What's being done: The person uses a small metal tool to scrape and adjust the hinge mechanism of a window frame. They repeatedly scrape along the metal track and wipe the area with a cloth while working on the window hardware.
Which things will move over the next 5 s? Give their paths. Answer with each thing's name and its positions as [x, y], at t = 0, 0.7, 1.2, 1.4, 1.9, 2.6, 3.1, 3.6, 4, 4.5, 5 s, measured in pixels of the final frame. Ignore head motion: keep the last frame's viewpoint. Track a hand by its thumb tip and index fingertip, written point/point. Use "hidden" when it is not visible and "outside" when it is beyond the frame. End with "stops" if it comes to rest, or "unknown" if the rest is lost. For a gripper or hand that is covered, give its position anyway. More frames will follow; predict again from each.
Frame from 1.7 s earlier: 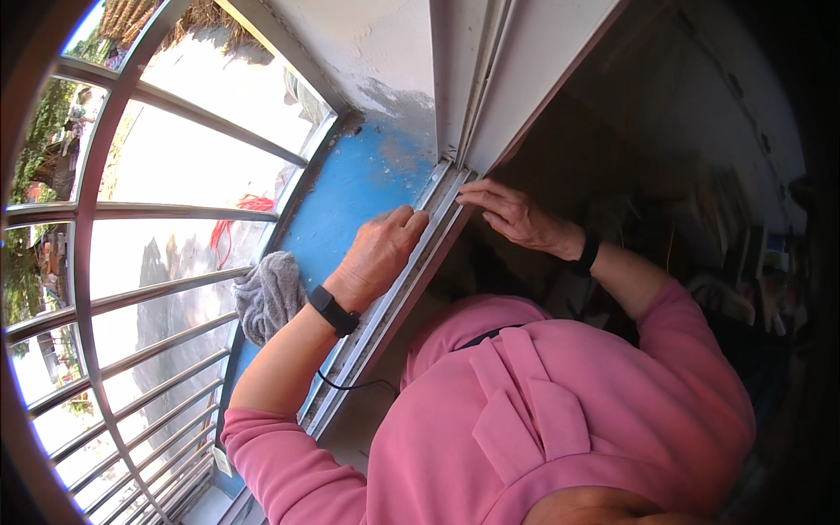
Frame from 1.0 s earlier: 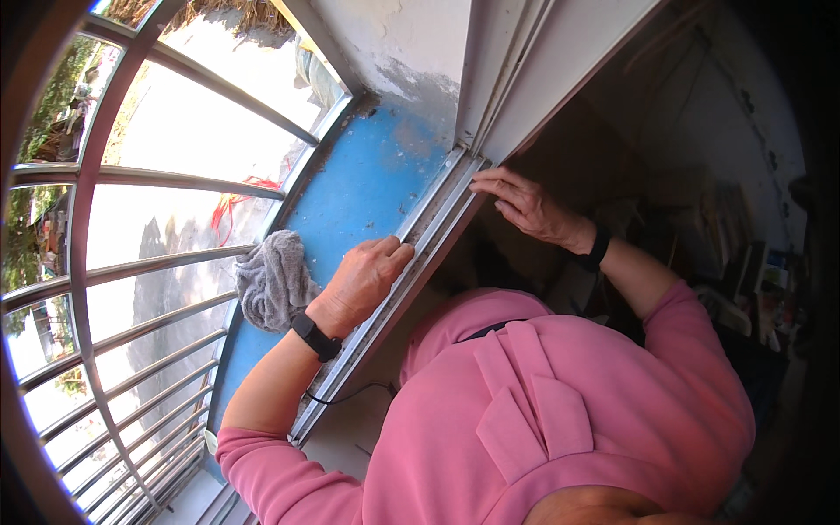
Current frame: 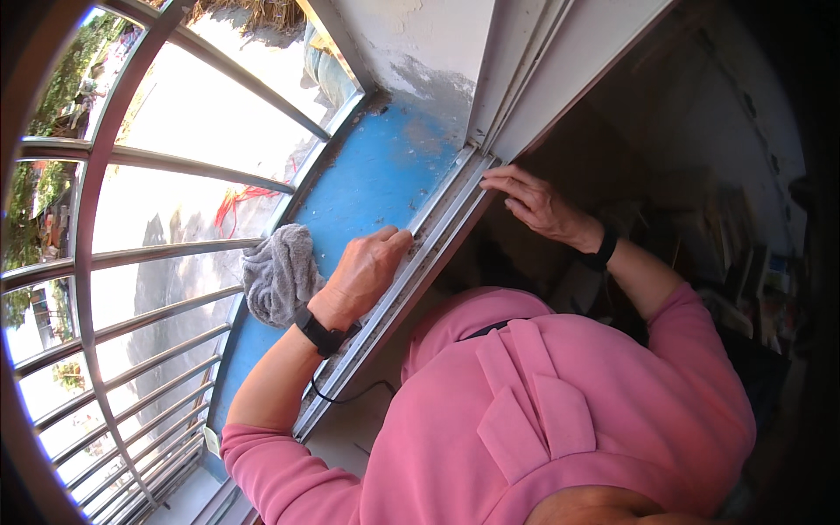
small folding metal knife: hidden hidden [386, 274] [391, 257] [342, 306] [297, 367] [355, 284] [359, 287] [362, 289] [366, 291] [373, 286]
left hand: [399, 253]/[406, 245] [376, 287]/[380, 284] [381, 282]/[384, 275] [388, 260]/[393, 255] [339, 311]/[343, 303] [302, 371]/[303, 362] [354, 291]/[355, 282] [367, 295]/[373, 287] [374, 280]/[377, 274] [366, 291]/[366, 289] [371, 284]/[369, 284]
right hand: [509, 203]/[484, 186] [499, 222]/[476, 205] [450, 246]/[433, 237] [433, 245]/[426, 240] [401, 263]/[398, 267] [337, 282]/[330, 285] [403, 223]/[402, 218] [442, 203]/[443, 197] [444, 211]/[444, 204] stops

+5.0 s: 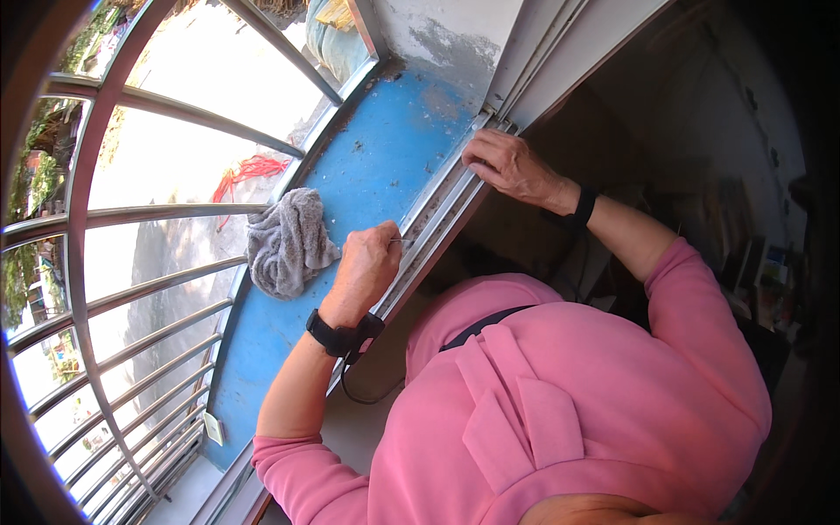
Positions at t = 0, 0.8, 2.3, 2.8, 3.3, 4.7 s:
small folding metal knife: [399, 241] [420, 210] [372, 279] [275, 419] [302, 387] [434, 172]
left hand: [397, 239]/[394, 239] [413, 211]/[416, 232] [366, 282]/[374, 302] [277, 423]/[283, 426] [306, 393]/[306, 398] [274, 271]/[241, 245]
right hand: [473, 165]/[476, 161] [470, 167]/[473, 161] [461, 178]/[464, 174] [445, 198]/[444, 194] [445, 196]/[446, 193] [448, 186]/[446, 182]

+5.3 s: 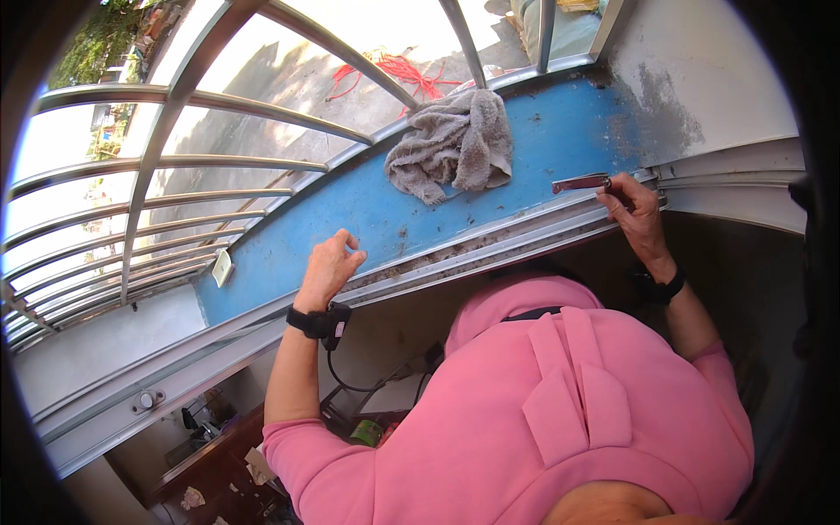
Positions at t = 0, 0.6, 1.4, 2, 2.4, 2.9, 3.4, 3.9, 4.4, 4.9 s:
small folding metal knife: [601, 181] [594, 185] [609, 185] [584, 181] [584, 193] [587, 191] [586, 171] [597, 170] [649, 182] [628, 174]
left hand: [362, 256]/[352, 251] [406, 271]/[381, 265] [333, 181]/[327, 186] [362, 260]/[362, 256] [384, 273]/[404, 264] [394, 269]/[395, 266] [396, 191]/[399, 188] [470, 245]/[474, 245] [489, 250]/[498, 251] [550, 226]/[553, 225]
right hand: [600, 195]/[600, 193] [595, 198]/[597, 197] [617, 198]/[620, 194] [590, 192]/[592, 186] [591, 205]/[593, 200] [596, 208]/[598, 202] [594, 188]/[596, 185] [600, 190]/[603, 185] [644, 203]/[644, 200] [633, 191]/[637, 186]

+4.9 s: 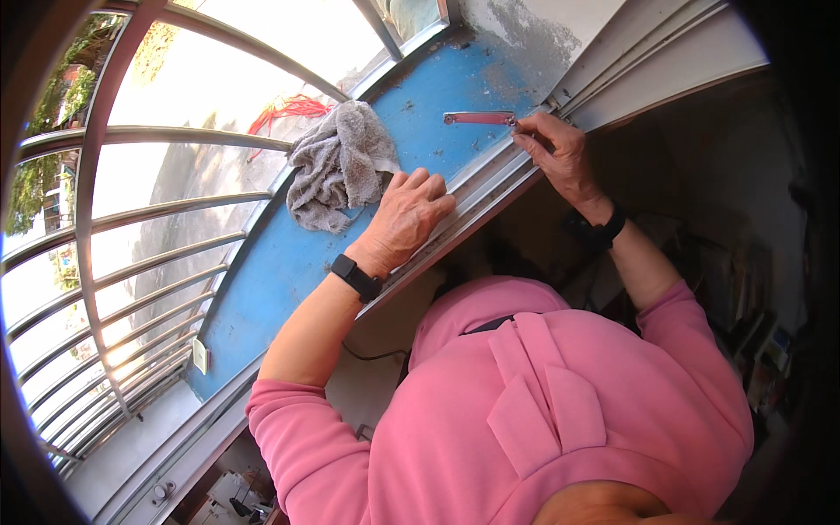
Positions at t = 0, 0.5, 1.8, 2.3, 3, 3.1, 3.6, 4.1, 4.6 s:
small folding metal knife: [503, 119] [498, 123] [566, 136] hidden hidden hidden [517, 193] [470, 227] [425, 259]
left hand: [440, 214]/[444, 212] [376, 272]/[389, 262] [550, 146]/[549, 140] [589, 131]/[598, 125] [564, 145]/[578, 139] [538, 170]/[554, 163] [503, 200]/[515, 189] [427, 257]/[447, 237] [408, 275]/[417, 261]
right hand: [516, 135]/[519, 128] [509, 144]/[512, 138] [608, 168]/[608, 150] [646, 183]/[645, 173] [629, 172]/[628, 162] [627, 172]/[626, 160] [592, 155]/[586, 136] [583, 156]/[574, 137] [574, 163]/[564, 145]

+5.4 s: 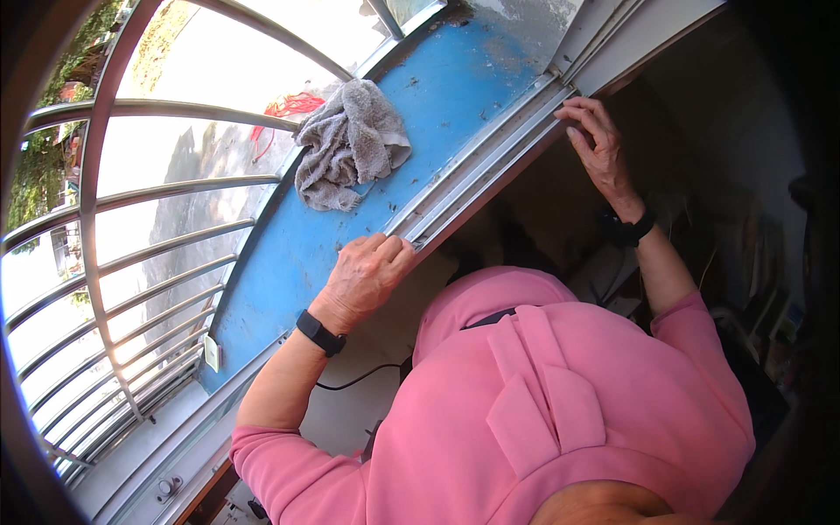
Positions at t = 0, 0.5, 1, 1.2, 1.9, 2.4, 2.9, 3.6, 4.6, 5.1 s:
small folding metal knife: [415, 244] [409, 243] [402, 242] [508, 148] [405, 242] [373, 285] [345, 286] [411, 186] stops
left hand: [392, 268]/[396, 260] [361, 297]/[364, 289] [394, 252]/[398, 247] [482, 165]/[490, 157] [389, 264]/[393, 255] [357, 303]/[358, 299] [349, 293]/[336, 286] [348, 311]/[358, 301] [353, 277]/[358, 264] [266, 248]/[266, 233]
right hand: [572, 125]/[559, 111] [564, 127]/[551, 114] [576, 124]/[566, 111] [578, 122]/[569, 106] [573, 120]/[560, 107] [562, 134]/[547, 120] [419, 261]/[389, 252] [435, 196]/[433, 190] [427, 187]/[426, 179] [434, 194]/[430, 185]

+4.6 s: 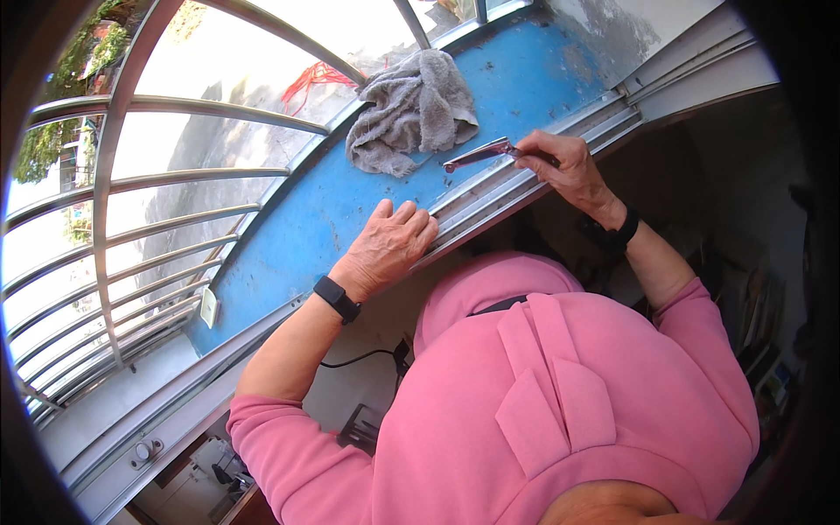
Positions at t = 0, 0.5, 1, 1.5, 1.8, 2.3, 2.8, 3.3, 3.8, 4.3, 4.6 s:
left hand: [416, 240]/[425, 227] [331, 186]/[339, 169] [418, 237]/[423, 230] [358, 204]/[367, 190] [385, 261]/[392, 257] [371, 215]/[379, 210] [432, 238]/[446, 219] [389, 190]/[395, 180] [421, 237]/[427, 229] [400, 184]/[404, 178] [417, 250]/[426, 248]

